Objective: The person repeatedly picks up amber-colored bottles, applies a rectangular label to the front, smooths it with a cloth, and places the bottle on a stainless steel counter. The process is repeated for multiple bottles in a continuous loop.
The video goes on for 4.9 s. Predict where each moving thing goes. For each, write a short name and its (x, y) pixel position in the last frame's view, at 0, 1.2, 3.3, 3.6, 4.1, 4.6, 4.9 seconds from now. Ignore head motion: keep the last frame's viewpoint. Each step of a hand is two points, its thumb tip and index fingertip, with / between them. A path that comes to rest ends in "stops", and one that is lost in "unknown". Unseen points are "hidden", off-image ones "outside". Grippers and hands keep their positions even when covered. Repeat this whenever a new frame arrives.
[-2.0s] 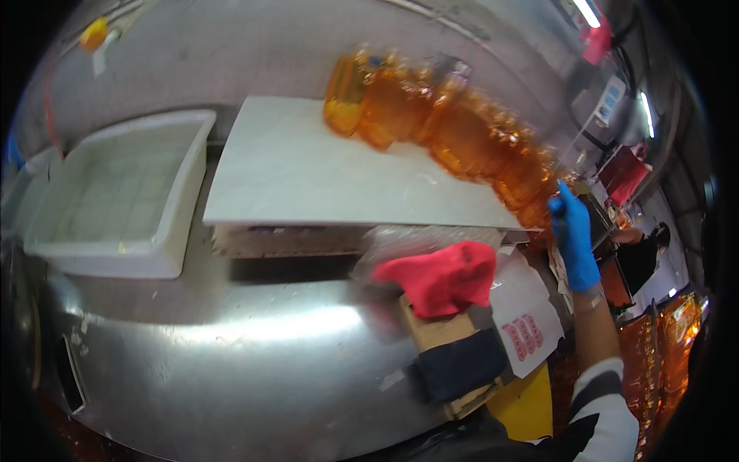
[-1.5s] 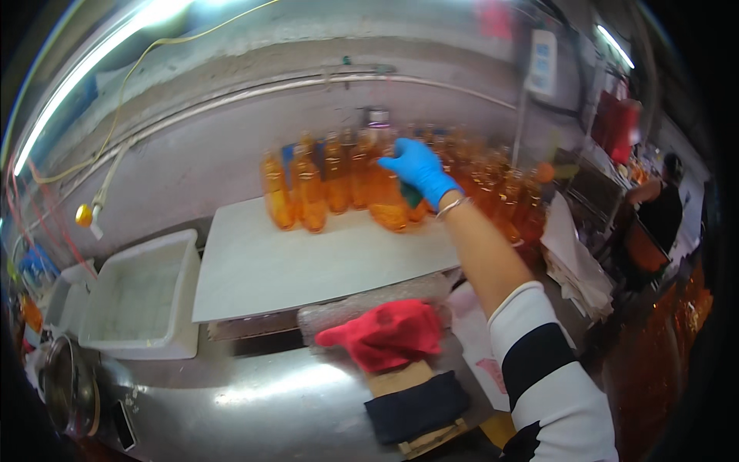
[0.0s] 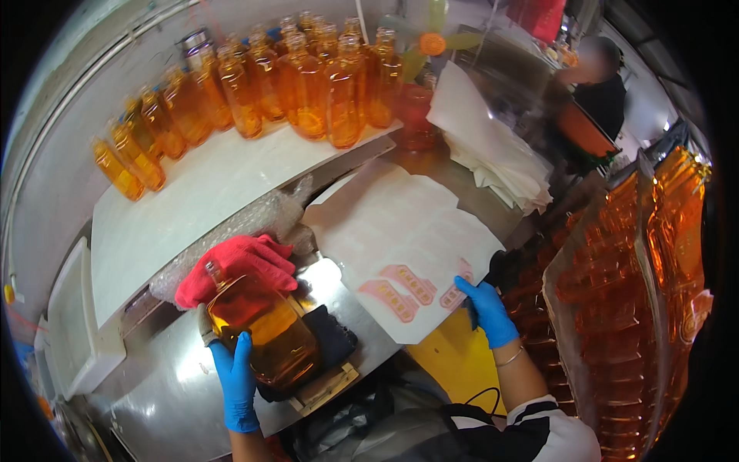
amber glass bottle: (263, 329) (267, 329) (266, 326) (266, 327) (262, 323) (238, 407) outside
pink and gold label: (456, 290) (268, 329) (268, 322) (258, 324) (263, 320) hidden hidden
dark green squeegee card: (472, 314) (341, 366) (342, 339) (276, 324) (299, 369) (373, 249) hidden
left hand: (242, 336)/(203, 308) (247, 321)/(228, 306) (253, 327)/(229, 308) (288, 357)/(237, 330) (209, 330)/(181, 299) (217, 383)/(200, 384) unknown
right hand: (466, 283)/(469, 281) (290, 337)/(321, 320) (312, 303)/(322, 315) (277, 322)/(274, 312) (324, 377)/(304, 378) (384, 233)/(370, 227) (359, 190)/(345, 189)

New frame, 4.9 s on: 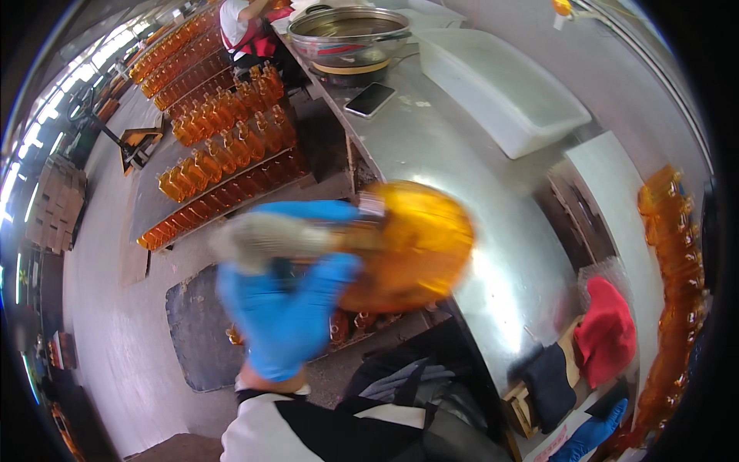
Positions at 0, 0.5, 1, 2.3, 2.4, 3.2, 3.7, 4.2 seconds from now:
amber glass bottle: (398, 248) (248, 243) hidden hidden hidden hidden hidden hidden
amber glass bottle: hidden hidden hidden (677, 254) (680, 274) (578, 368) stops
pink and gold label: hidden hidden hidden outside outside (572, 447) (589, 373) (586, 372)
dark green squeegee card: hidden hidden hidden hidden hidden hidden (610, 377) (543, 417)
left hand: (347, 252)/(321, 227) (236, 233)/(232, 240) (230, 258)/(233, 264) (663, 216)/(658, 198) (661, 219)/(654, 198) (570, 345)/(580, 313) (574, 379)/(581, 333) (599, 346)/(587, 326)
right hand: (612, 408)/(613, 396) (625, 429)/(626, 418) outside/(612, 454) outside outside (555, 447)/(561, 441) (606, 362)/(613, 367) (571, 382)/(564, 401)

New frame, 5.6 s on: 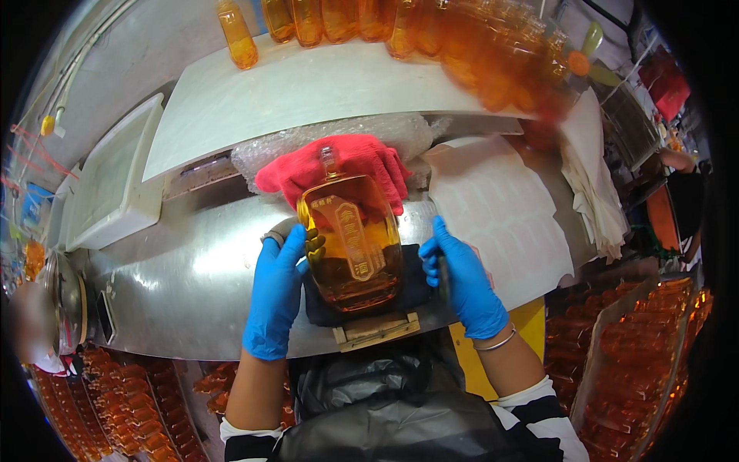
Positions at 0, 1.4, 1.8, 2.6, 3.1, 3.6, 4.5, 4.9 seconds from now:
amber glass bottle: (351, 243) (352, 247) (349, 245) (348, 243) (349, 243) (351, 241) outside outside
pink and gold label: (351, 237) (355, 245) (354, 243) (350, 232) (353, 237) (356, 235) outside hidden
dark green squeegee card: (443, 277) (406, 232) (409, 232) (389, 250) (339, 190) (415, 313) (330, 258) (470, 144)
left hand: (302, 228)/(302, 221) (350, 238)/(316, 212) (345, 228)/(318, 211) (359, 281)/(302, 229) (349, 298)/(297, 245) (335, 158)/(320, 147) outside outside
right hand: (437, 221)/(427, 254) (412, 218)/(411, 212) (415, 214)/(414, 210) (386, 256)/(386, 235) (355, 205)/(352, 193) (426, 294)/(411, 297) (325, 263)/(312, 253) (477, 128)/(456, 122)

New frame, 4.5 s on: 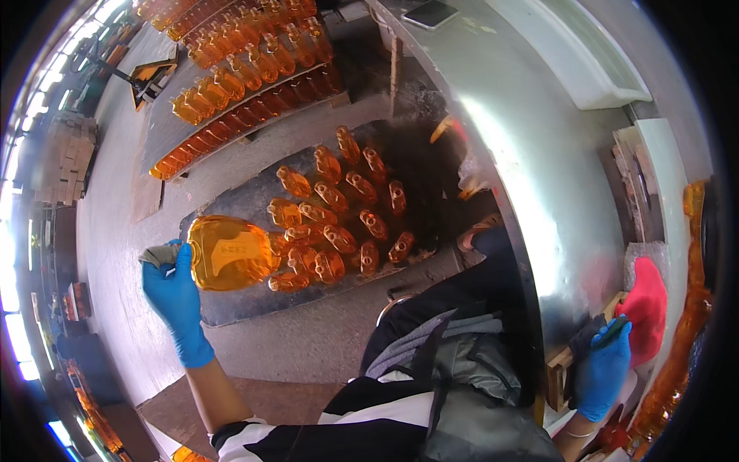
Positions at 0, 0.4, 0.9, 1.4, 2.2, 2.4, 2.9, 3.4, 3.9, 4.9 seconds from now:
amber glass bottle: (229, 253) (238, 219) hidden hidden hidden hidden hidden hidden hidden hidden
amber glass bottle: (699, 197) (699, 197) (699, 197) (699, 197) (688, 173) (702, 190) (600, 338) (605, 348) stops
pink and gold label: (572, 420) (572, 420) (572, 420) (572, 420) (543, 450) (532, 446) (577, 441) (629, 352) (621, 354) (620, 354)
dark green squeegee card: (610, 334) (632, 391) (618, 434) (588, 438) (515, 452) (495, 453) outside (562, 435) (576, 400) (572, 405)
left hand: (181, 247)/(175, 248) (224, 212)/(217, 214) (247, 186)/(240, 187) (582, 95)/(588, 80) (696, 166)/(690, 152) unknown
right hand: (608, 331)/(607, 313) (640, 394)/(645, 379) (625, 441)/(631, 430) (610, 436)/(602, 435) (516, 457)/(534, 456) (522, 452)/(513, 454) (566, 440)/(572, 438) (624, 350)/(635, 341) (604, 362)/(600, 385) (604, 368)/(596, 389)

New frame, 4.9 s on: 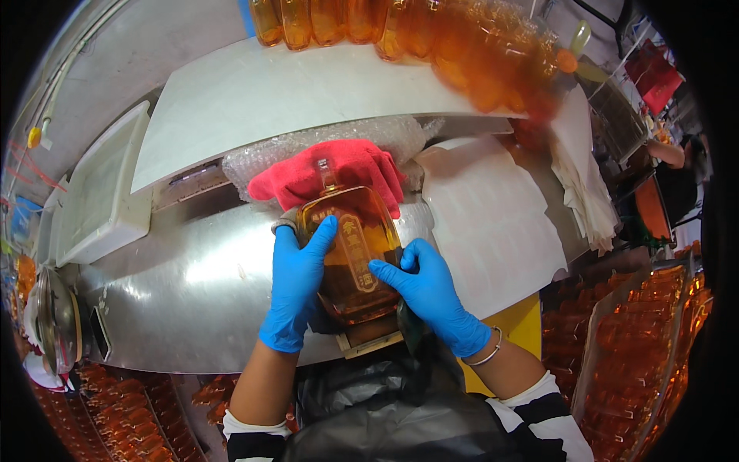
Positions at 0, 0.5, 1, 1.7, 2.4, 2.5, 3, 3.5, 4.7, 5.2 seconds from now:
amber glass bottle: (329, 20) (329, 20) (329, 20) (329, 20) (329, 20) (329, 20) (329, 20) hidden hidden (370, 17)
pink and gold label: (356, 249) (354, 247) (356, 250) (355, 246) (351, 239) (348, 236) (358, 244) hidden hidden hidden
dark green squeegee card: (410, 326) (435, 295) (412, 328) (449, 237) (382, 239) (371, 258) (378, 307) (420, 328) (486, 178) outside
left hand: (330, 218)/(311, 207) (315, 224)/(308, 215) (339, 223)/(316, 204) (365, 280)/(311, 237) (363, 285)/(303, 238) (369, 290)/(303, 241) (297, 231)/(266, 181) (326, 191)/(302, 180) (185, 374)/(185, 379) (162, 403)/(165, 404)
right hand: (377, 266)/(410, 270) (421, 244)/(413, 265) (375, 279)/(413, 278) (463, 199)/(434, 214) (384, 239)/(381, 224) (374, 258)/(371, 240) (398, 318)/(378, 311) (424, 316)/(412, 311) (482, 105)/(472, 124) outside

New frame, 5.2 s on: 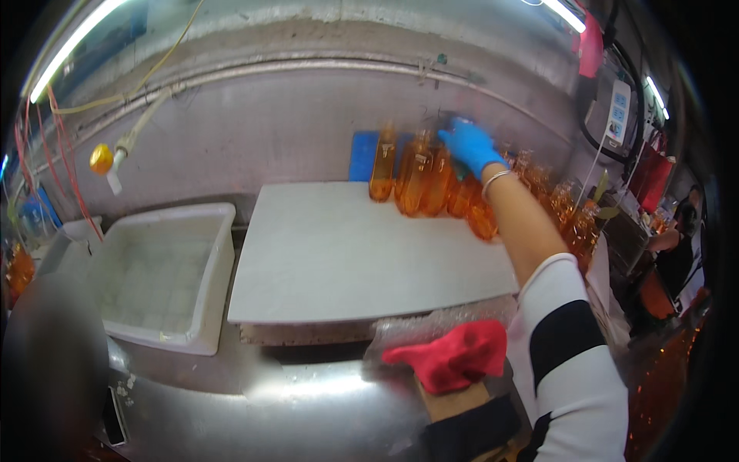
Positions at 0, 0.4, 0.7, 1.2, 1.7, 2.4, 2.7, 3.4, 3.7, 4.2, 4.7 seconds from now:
amber glass bottle: (436, 182) (464, 208) (481, 381) (428, 396) (424, 398) (424, 403) (422, 402) (420, 405) (419, 406) (436, 407) (438, 404)
dark green squeegee card: (460, 169) (483, 229) (548, 330) hidden hidden (572, 375) hidden hidden hidden (558, 334) (552, 334)
thin white cover sheet: (538, 359) (538, 359) (538, 359) (538, 359) (552, 358) (543, 336) (535, 331) (635, 224) (595, 283) stops
left hand: outside outside (496, 388)/(464, 340) (439, 394)/(417, 383) (441, 399)/(422, 384) (437, 404)/(416, 386) (435, 404)/(415, 386) (437, 405)/(415, 384) (427, 406)/(405, 382) (441, 413)/(407, 387) (448, 408)/(417, 387)
right hand: (430, 135)/(440, 127) (464, 174)/(470, 170) (522, 301)/(506, 292) (543, 423)/(544, 404) (552, 409)/(550, 407) (550, 370)/(546, 342) (541, 361)/(541, 351) (657, 249)/(657, 244) (566, 314)/(570, 306) (545, 325)/(554, 319) (545, 316)/(550, 315)

